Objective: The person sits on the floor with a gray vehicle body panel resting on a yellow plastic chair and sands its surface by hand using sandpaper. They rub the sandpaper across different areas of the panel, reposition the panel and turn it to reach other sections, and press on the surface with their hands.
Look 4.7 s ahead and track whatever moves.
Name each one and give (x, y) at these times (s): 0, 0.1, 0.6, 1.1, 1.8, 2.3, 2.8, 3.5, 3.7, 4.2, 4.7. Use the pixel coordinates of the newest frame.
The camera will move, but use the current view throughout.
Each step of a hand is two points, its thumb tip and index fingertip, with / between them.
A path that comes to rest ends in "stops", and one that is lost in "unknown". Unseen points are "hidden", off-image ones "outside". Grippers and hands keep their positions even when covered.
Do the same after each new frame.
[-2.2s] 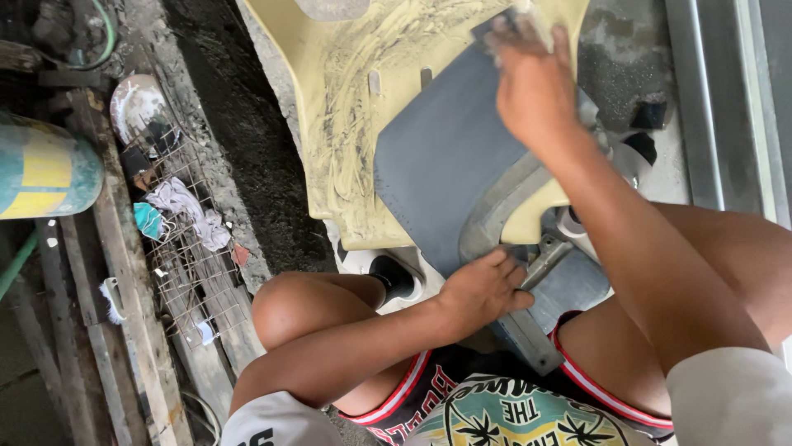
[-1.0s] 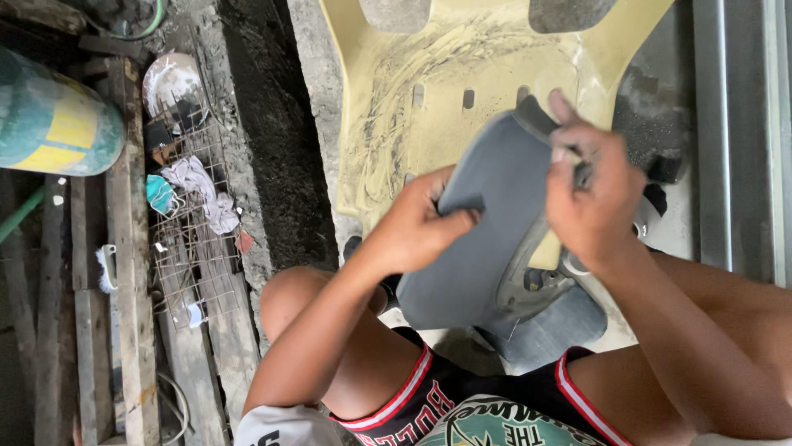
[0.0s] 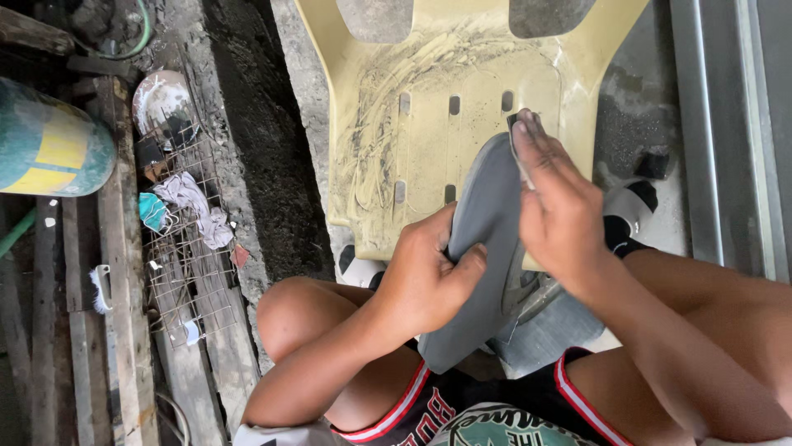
gray plastic mud flap panel: (491, 242) (491, 244) (494, 250) (503, 253) (504, 238) (520, 224) (532, 228) (530, 229) (535, 230) (543, 231) (543, 238)
dark folded sandpaper: (519, 129) (523, 145) (518, 156) (534, 133) (627, 113) (614, 125) (606, 141) (618, 141) (597, 157) (613, 153) (612, 155)
left hand: (477, 254)/(482, 236) (482, 252)/(489, 233) (489, 257)/(485, 244) (483, 260)/(485, 242) (472, 250)/(476, 231) (490, 246)/(495, 226) (501, 251)/(510, 227) (500, 251)/(509, 225) (502, 256)/(511, 230) (506, 264)/(525, 227) (515, 270)/(515, 249)
right hand: (525, 189)/(503, 144) (523, 191)/(500, 149) (521, 196)/(498, 161) (540, 186)/(520, 137) (602, 136)/(621, 102) (576, 151)/(605, 98) (565, 153)/(596, 109) (587, 170)/(607, 147) (568, 179)/(593, 153) (566, 198)/(598, 163) (556, 190)/(596, 150)

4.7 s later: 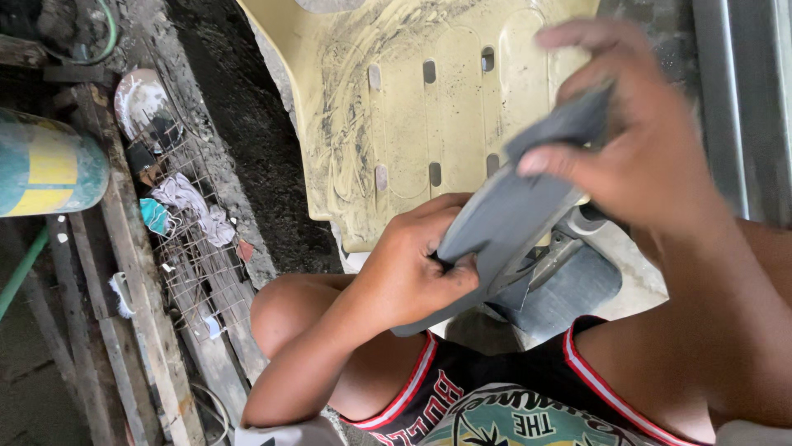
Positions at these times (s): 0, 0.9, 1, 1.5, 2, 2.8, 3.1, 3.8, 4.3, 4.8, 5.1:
gray plastic mud flap panel: (501, 232) (498, 234) (496, 235) (503, 236) (461, 211) (464, 242) (461, 244) (454, 269) (457, 217) (403, 202) (403, 199)
dark folded sandpaper: (566, 128) (550, 135) (541, 149) (557, 138) (595, 60) (484, 133) (479, 136) (483, 156) (443, 234) (416, 285) (408, 182)
left hand: (472, 272)/(470, 247) (470, 268)/(477, 237) (467, 267)/(480, 230) (476, 267)/(483, 240) (413, 251)/(416, 221) (441, 272)/(446, 241) (438, 274)/(443, 246) (436, 259)/(441, 231) (417, 237)/(422, 218) (346, 172)/(363, 177) (346, 131)/(325, 133)
right hand: (503, 178)/(546, 123) (494, 196)/(536, 139) (493, 196)/(538, 138) (528, 184)/(567, 135) (620, 89)/(608, 50) (518, 185)/(496, 139) (512, 182)/(485, 134) (483, 213)/(461, 177) unknown

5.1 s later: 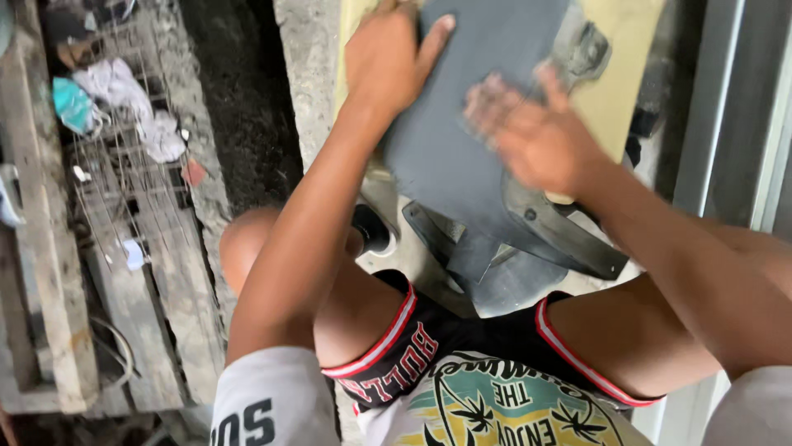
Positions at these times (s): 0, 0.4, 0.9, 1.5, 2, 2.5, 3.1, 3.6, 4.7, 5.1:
gray plastic mud flap panel: (483, 118) (477, 103) (467, 99) (480, 97) (481, 85) (482, 74) (485, 70) (478, 73) (476, 53) (475, 49)
dark folded sandpaper: (493, 102) (500, 64) (505, 55) outside (488, 8) (416, 34) outside outside outside (495, 62)
left hand: (450, 26)/(418, 25) (560, 224)/(563, 212) (545, 260)/(563, 257) (528, 268)/(540, 259) (524, 258)/(532, 255) (522, 263)/(527, 262) (519, 263)/(526, 263) (514, 267)/(524, 266) (519, 239)/(526, 233) (516, 238)/(519, 237)
right hand: (507, 145)/(478, 113) (513, 97)/(496, 57) (525, 81)/(510, 41) (549, 39)/(525, 6) (502, 46)/(475, 24) (444, 66)/(407, 45) outside outside (556, 6)/outside (518, 98)/(488, 92)

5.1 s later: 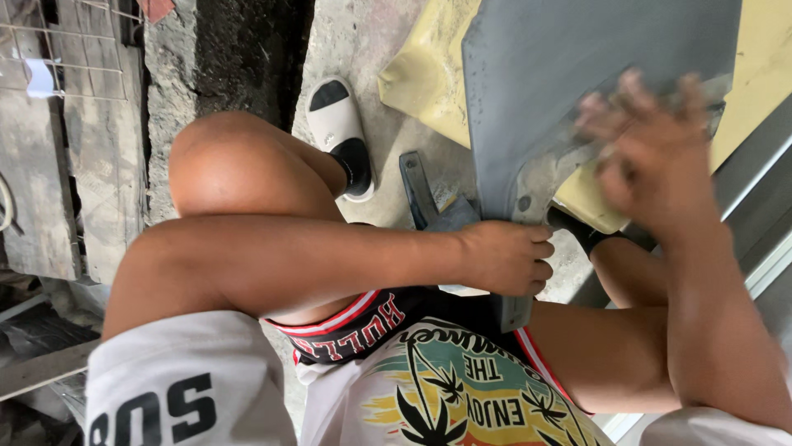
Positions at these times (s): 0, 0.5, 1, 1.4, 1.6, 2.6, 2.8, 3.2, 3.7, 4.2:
gray plastic mud flap panel: (569, 74) (566, 77) (566, 81) (566, 77) (565, 77) (566, 81) (565, 83) (559, 83) stops
dark folded sandpaper: (594, 109) (621, 96) (642, 103) (664, 100) (667, 99) (620, 107) (561, 131) (544, 143) (516, 155) (501, 176)
right hand: (596, 156)/(570, 135) (630, 123)/(619, 91) (624, 121)/(640, 98) (652, 127)/(668, 102) (660, 134)/(668, 109) (607, 135)/(604, 114) (564, 163)/(558, 144) (542, 170)/(540, 149) (523, 191)/(515, 170) (524, 188)/(516, 175)

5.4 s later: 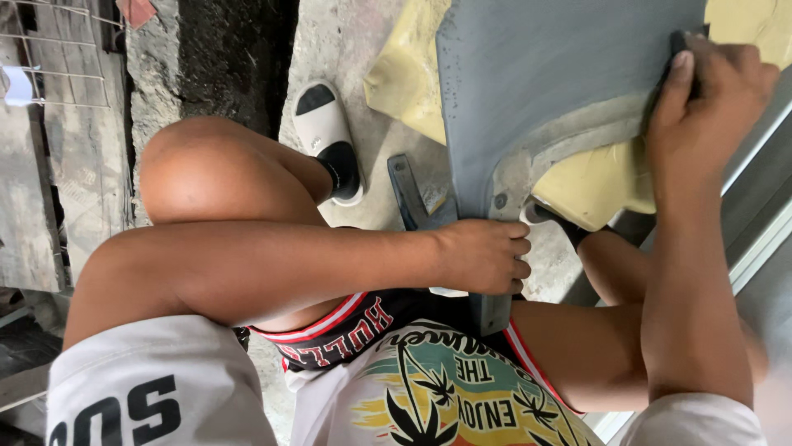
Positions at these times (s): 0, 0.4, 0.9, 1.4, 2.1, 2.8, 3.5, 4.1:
gray plastic mud flap panel: (544, 72) (542, 78) (538, 73) (538, 73) (543, 66) (548, 66) (564, 61) (570, 56)
dark folded sandpaper: (687, 52) (601, 98) (506, 129) (463, 144) (499, 102) (575, 41) (490, 109) (480, 124)
right hand: (656, 88)/(644, 75) (588, 133)/(581, 121) (529, 164)/(513, 164) (478, 182)/(466, 167) (514, 136)/(507, 123) (576, 80)/(569, 66) (483, 154)/(461, 135) (487, 166)/(458, 145)

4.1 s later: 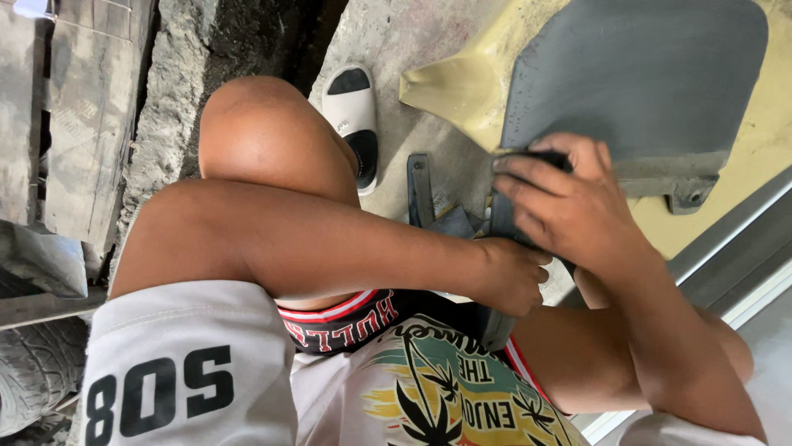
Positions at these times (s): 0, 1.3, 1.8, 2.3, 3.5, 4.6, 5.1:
gray plastic mud flap panel: (609, 114) (608, 100) (582, 125) (577, 134) (577, 124) (572, 129) (573, 133)
dark folded sandpaper: (530, 161) (516, 89) (612, 26) (631, 78) (514, 159) (646, 38) (620, 18)
left hand: (505, 298)/(503, 296) (497, 279)/(506, 285) (496, 298)/(510, 308) (490, 303)/(502, 310) stops
right hand: (526, 198)/(507, 175) (538, 137)/(515, 113) (603, 85)/(600, 54) (613, 133)/(610, 102) (527, 200)/(521, 162) (617, 85)/(634, 43) (593, 64)/(589, 26)

